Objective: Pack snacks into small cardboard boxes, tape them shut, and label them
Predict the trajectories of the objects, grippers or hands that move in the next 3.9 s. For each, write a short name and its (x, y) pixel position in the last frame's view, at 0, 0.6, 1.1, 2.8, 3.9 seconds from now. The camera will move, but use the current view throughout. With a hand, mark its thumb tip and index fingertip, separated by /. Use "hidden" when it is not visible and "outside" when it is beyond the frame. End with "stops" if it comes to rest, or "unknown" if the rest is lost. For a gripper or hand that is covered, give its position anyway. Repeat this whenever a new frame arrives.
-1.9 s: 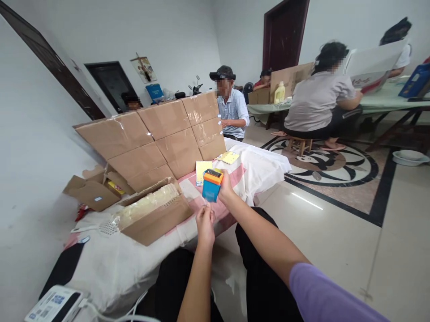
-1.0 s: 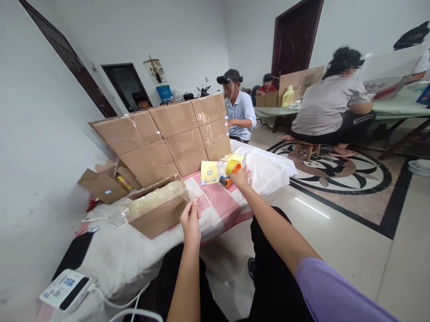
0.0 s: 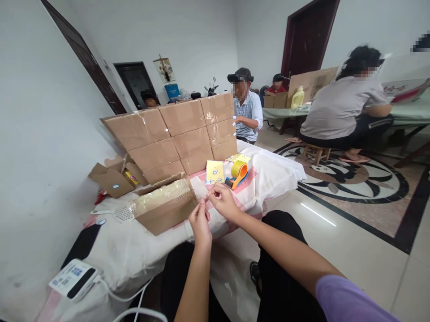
strip of clear tape: (207, 197) (184, 193) (177, 162) hidden (167, 194)
left hand: (204, 200)/(210, 209) (165, 206)/(164, 201) (163, 193)/(168, 190) (155, 184)/(152, 175) (160, 195)/(164, 194)
right hand: (209, 195)/(210, 201) (207, 184)/(212, 189) (179, 172)/(182, 174) unknown

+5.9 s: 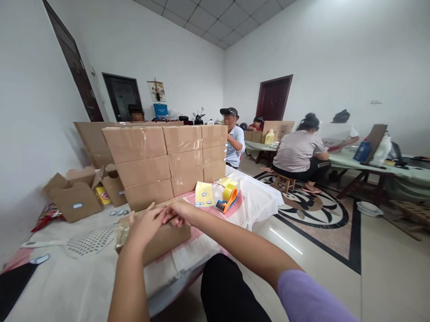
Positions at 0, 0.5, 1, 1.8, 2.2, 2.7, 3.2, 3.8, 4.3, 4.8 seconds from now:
small cardboard box with yellowish taped top: (158, 234) (157, 231) (157, 230) (158, 228) (157, 221) stops
small white and blue label sticker: hidden hidden hidden hidden hidden (204, 194) (194, 214) (191, 214) (189, 216) (190, 218)
left hand: (163, 210)/(170, 210) (166, 212)/(170, 210) (179, 219)/(173, 205) (166, 225)/(181, 212) (169, 224)/(182, 210) (174, 225)/(183, 212) (190, 220)/(191, 215) (186, 219)/(189, 220) (183, 219)/(186, 225) (185, 220)/(187, 228)
right hand: (167, 213)/(166, 214) (172, 223)/(177, 222) (180, 279)/(182, 279) (211, 199)/(208, 202) (211, 199)/(209, 198) (205, 194)/(204, 199) (196, 214)/(194, 211) (190, 215)/(195, 221) (190, 215)/(195, 224) (192, 217)/(196, 220)

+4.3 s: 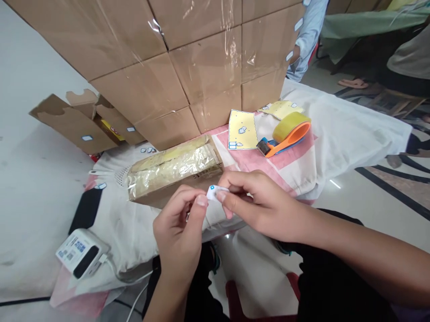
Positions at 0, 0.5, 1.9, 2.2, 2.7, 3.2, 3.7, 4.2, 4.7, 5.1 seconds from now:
small white and blue label sticker: (213, 191) (216, 193) (231, 191) (229, 188) (232, 178) (258, 183) (276, 187) (287, 188) (274, 186) (262, 174)
small scrap of label backing paper: hidden hidden (238, 191) (237, 184) (235, 178) (263, 145) (266, 121) (242, 130) (243, 131) (247, 137)
left hand: (203, 195)/(209, 205) (207, 195)/(211, 209) (219, 192)/(224, 203) (215, 188)/(223, 200) unknown
right hand: (214, 195)/(227, 212) (218, 196)/(229, 202) (245, 191)/(249, 199) (245, 187)/(252, 192) (238, 184)/(241, 184) (261, 147)/(266, 149) (266, 121)/(263, 122) (237, 127)/(240, 128) (238, 132)/(244, 129) (254, 125)/(254, 130)

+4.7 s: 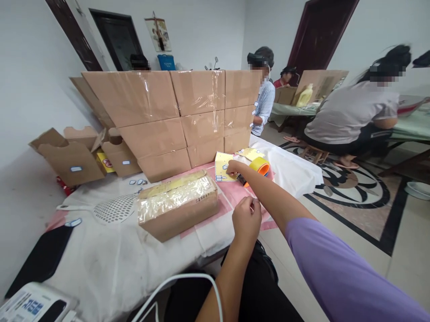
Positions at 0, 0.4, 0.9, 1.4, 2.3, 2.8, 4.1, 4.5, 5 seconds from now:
small cardboard box with yellowish taped top: (177, 205) (177, 205) (177, 205) (175, 204) (178, 199) (178, 200) (172, 197) (178, 195) (176, 193)
small white and blue label sticker: (253, 205) (244, 197) (235, 203) (233, 192) (211, 201) (208, 202) (206, 205) (204, 207) (203, 208)
left hand: (255, 200)/(256, 212) (247, 196)/(247, 206) (235, 203)/(228, 210) (224, 202)/(218, 205) (207, 210)/(202, 199) (206, 213)/(200, 201) unknown
right hand: (223, 168)/(226, 166) (234, 164)/(235, 167) (235, 198)/(243, 207) (236, 194)/(240, 199) (215, 203)/(214, 205) (209, 202)/(212, 206) (207, 210)/(207, 192) stops

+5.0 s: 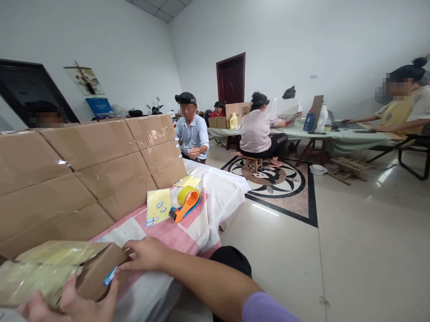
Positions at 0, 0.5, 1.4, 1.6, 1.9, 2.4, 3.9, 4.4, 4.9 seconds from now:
small cardboard box with yellowish taped top: (64, 274) (56, 274) (59, 268) (46, 276) (65, 267) (97, 219) (175, 151) stops
small white and blue label sticker: (112, 276) (109, 277) (110, 273) (109, 273) (127, 264) hidden hidden hidden hidden
right hand: (113, 277)/(122, 254) (114, 276)/(123, 255) (111, 270)/(123, 255) (108, 289)/(121, 256) (115, 303)/(133, 238) (148, 236)/(165, 196) (188, 167)/(187, 167) (187, 173)/(186, 172) (186, 172)/(186, 172)

